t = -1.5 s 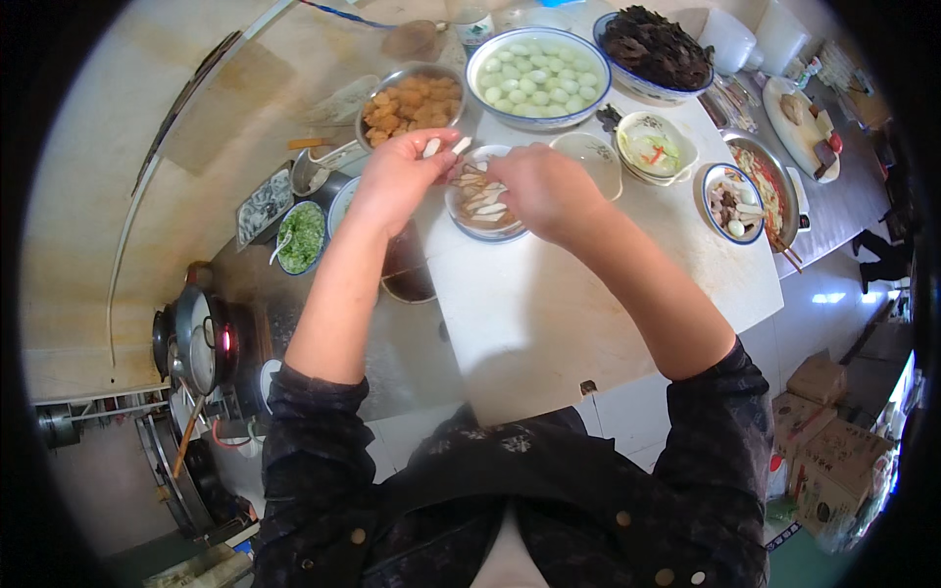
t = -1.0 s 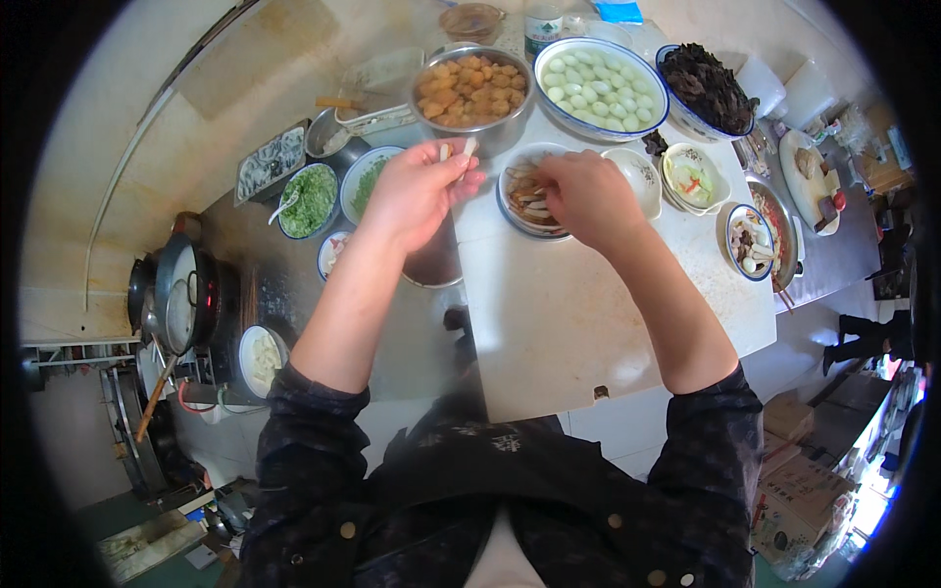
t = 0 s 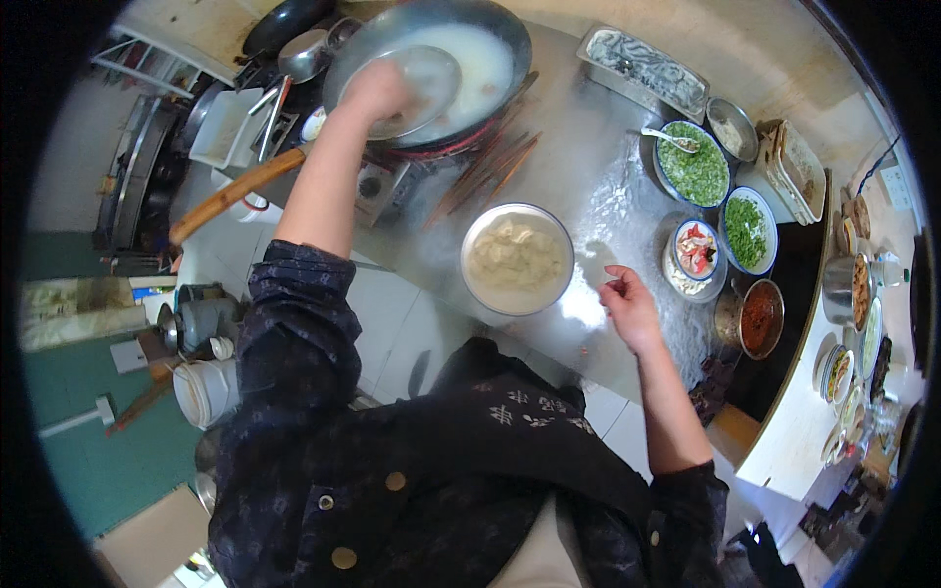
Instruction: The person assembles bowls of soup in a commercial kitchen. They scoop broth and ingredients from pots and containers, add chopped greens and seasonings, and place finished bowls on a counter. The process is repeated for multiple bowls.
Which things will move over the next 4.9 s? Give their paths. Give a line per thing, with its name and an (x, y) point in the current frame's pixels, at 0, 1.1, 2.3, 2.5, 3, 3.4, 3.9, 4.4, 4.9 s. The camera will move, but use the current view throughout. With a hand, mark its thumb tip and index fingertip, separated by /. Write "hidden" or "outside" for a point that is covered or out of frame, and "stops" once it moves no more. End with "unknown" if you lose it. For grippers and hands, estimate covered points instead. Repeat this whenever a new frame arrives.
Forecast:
blue-rimmed bowl of dough pieces: (518, 259) (518, 259) (518, 259) (518, 259) (589, 226) (599, 224) stops
long thin metal spoon: hidden hidden (665, 69) (684, 66) (558, 211) (578, 223) (581, 221) (611, 218) (636, 160)
left hand: (407, 89)/(396, 80) (602, 56)/(602, 62) (638, 62)/(636, 67) (633, 39)/(634, 50) (514, 196)/(515, 203) (542, 201)/(547, 209) (547, 212)/(558, 208) (540, 231)/(564, 227) (629, 83)/(624, 83)
right hand: (599, 289)/(605, 270) (595, 140)/(594, 133) (607, 86)/(628, 106) (592, 100)/(609, 101) (603, 287)/(623, 275) (601, 273)/(623, 259) (574, 397)/(579, 393) (609, 370)/(614, 362) (799, 233)/(798, 226)

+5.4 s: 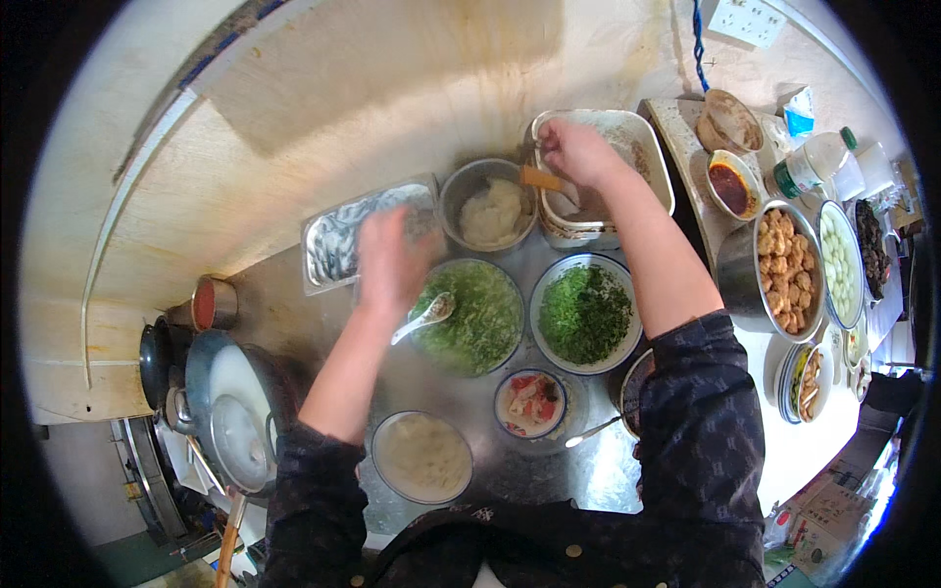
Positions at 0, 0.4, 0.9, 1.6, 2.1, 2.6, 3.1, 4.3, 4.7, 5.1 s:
long thin metal spoon: (366, 348) (359, 288) (359, 288) (359, 288) hidden hidden hidden hidden hidden hidden
wooden-handled spatula: (550, 182) (556, 181) (568, 164) (568, 168) hidden hidden hidden hidden hidden hidden
small metal seasoning ladle: (559, 165) (592, 180) (625, 188) (649, 214) (452, 479) (413, 497) (595, 239) hidden hidden hidden
large steel ladle: (185, 423) (185, 423) (185, 423) (185, 423) (185, 423) (185, 423) (185, 423) (185, 423) (185, 424) (159, 423)
left hand: (435, 238)/(406, 210) (539, 191)/(524, 179) (538, 214)/(530, 212) (545, 174)/(532, 158) (293, 408)/(293, 391) (317, 500)/(319, 492) (312, 528)/(310, 523) (231, 458)/(232, 456) (227, 464)/(229, 461) (204, 445)/(192, 429)
right hand: (553, 154)/(547, 140) (601, 164)/(607, 168) (652, 176)/(639, 191) (703, 221)/(689, 228) (502, 494)/(498, 489) (486, 480)/(477, 485) (648, 227)/(647, 222) (237, 493)/(236, 473) (236, 480)/(239, 468) (207, 476)/(209, 473)

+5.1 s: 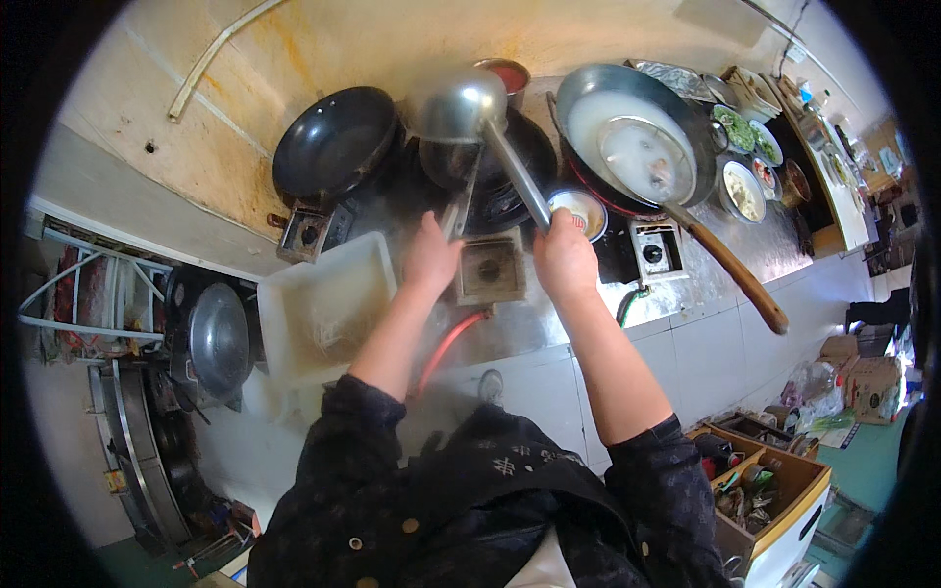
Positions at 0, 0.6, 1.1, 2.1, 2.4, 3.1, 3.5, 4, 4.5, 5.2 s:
large steel ladle: (479, 123) hidden outside outside outside outside outside outside (865, 271) (497, 87)
small ladle with wooden grip: (465, 198) (465, 198) (465, 198) (465, 198) (465, 198) (465, 198) (465, 198) (465, 198) (468, 158) (468, 151)
left hand: (455, 240)/(429, 216) (562, 308)/(554, 293) outside outside (700, 585)/(699, 582) outside/(703, 586) (696, 549)/(699, 543) (574, 352)/(564, 323) (476, 219)/(453, 194) (481, 211)/(464, 197)
right hand: (547, 233)/(557, 226) (799, 546)/(819, 526) outside outside outside outside outside outside (856, 430)/(843, 385) (585, 176)/(562, 175)

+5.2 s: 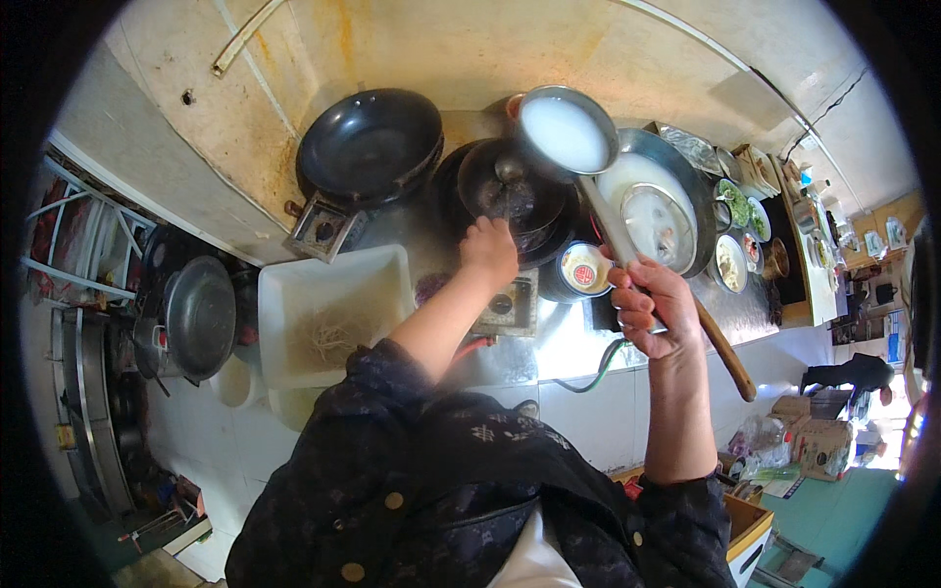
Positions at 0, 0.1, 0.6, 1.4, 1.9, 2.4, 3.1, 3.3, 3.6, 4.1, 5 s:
large steel ladle: (578, 156) (568, 163) (553, 188) (535, 193) (540, 186) (543, 177) (402, 149) stops
small ladle with wooden grip: (507, 188) (504, 187) (427, 137) (356, 178) (356, 178) (356, 178) (356, 178) (356, 178) hidden hidden hidden
wooden-handled mesh strainer: (657, 228) (657, 228) (657, 228) (657, 228) (657, 228) (657, 228) (657, 228) (657, 228) (657, 228) (664, 209) (666, 221)
left hand: (507, 247)/(493, 230) (498, 241)/(487, 228) (401, 198)/(394, 194) (497, 277)/(476, 266) (493, 272)/(478, 262) (491, 275)/(476, 263) (420, 333)/(422, 327) (491, 350)/(502, 333) (667, 321)/(676, 324) (704, 323)/(699, 309) (706, 312)/(706, 314)
right hand: (636, 260)/(614, 251) (622, 259)/(597, 248) (592, 271)/(588, 270) (564, 272)/(565, 272) (562, 282)/(560, 277) (578, 301)/(594, 270) (431, 236)/(450, 204) (531, 361)/(527, 338) (693, 345)/(692, 338) (694, 329)/(690, 325) (694, 344)/(690, 338)

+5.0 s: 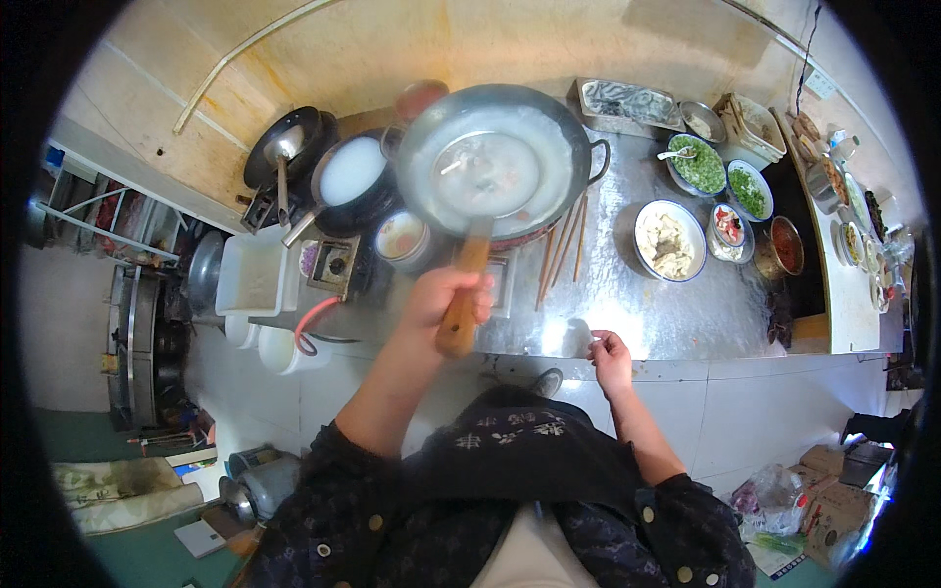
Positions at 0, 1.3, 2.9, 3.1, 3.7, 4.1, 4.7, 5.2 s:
white food strips: (456, 162) (484, 130) hidden hidden hidden hidden hidden hidden
blue-rimmed bowl of dough pieces: (669, 241) (664, 250) (653, 221) (655, 247) (653, 267) stops
wooden-handled mesh strainer: (487, 175) (488, 159) (445, 130) (464, 154) (435, 175) hidden hidden hidden
left hand: (474, 276)/(486, 281) (482, 268)/(489, 255) (416, 293)/(423, 263) (429, 292)/(439, 272) (401, 242)/(437, 242) (504, 286)/(516, 279) (705, 383)/(699, 368) (613, 286)/(611, 276)
right hand: (594, 345)/(591, 336) (676, 291)/(666, 269) (668, 253)/(656, 230) (668, 280)/(660, 261) (704, 453)/(712, 449) outside outside outside

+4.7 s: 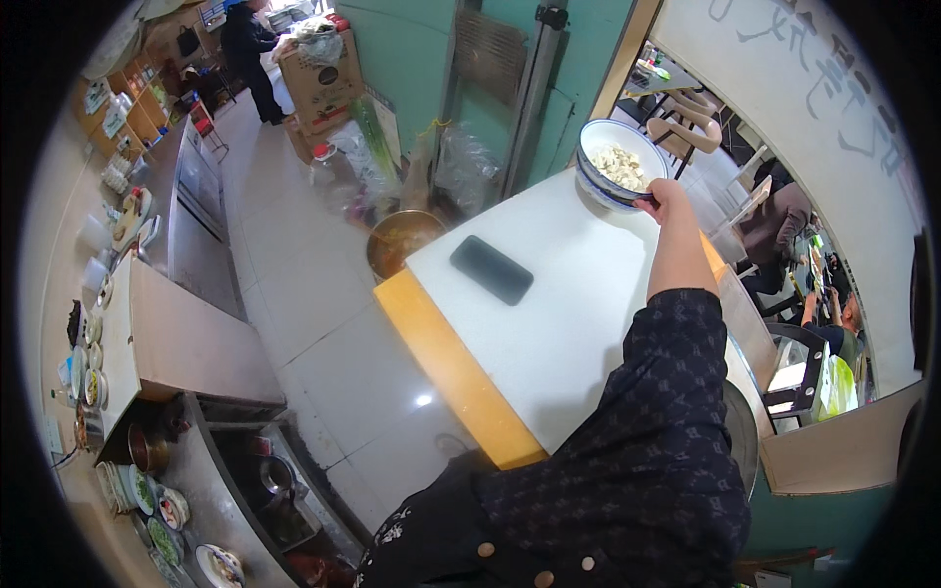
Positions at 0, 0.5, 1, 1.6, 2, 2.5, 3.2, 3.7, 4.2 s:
blue-rimmed bowl of dough pieces: (221, 566) (221, 566) (221, 566) (221, 566) (221, 566) (221, 566) (222, 535) (201, 539) (199, 541)
blue-patterned white bowl: (622, 159) (661, 125) (237, 412) outside hidden outside stops
portion of white dough pieces: (620, 168) (653, 136) (231, 475) outside hidden outside outside stops
white patterned spoon: (159, 532) (159, 532) (159, 532) (159, 532) (159, 532) (159, 532) (159, 532) (163, 531) (137, 525)
left hand: (214, 567)/(216, 557) outside outside outside outside outside outside (177, 542)/(181, 546) (154, 536)/(154, 538)
right hand: (648, 190)/(640, 189) (678, 175)/(666, 162) (297, 424)/(274, 370) unknown

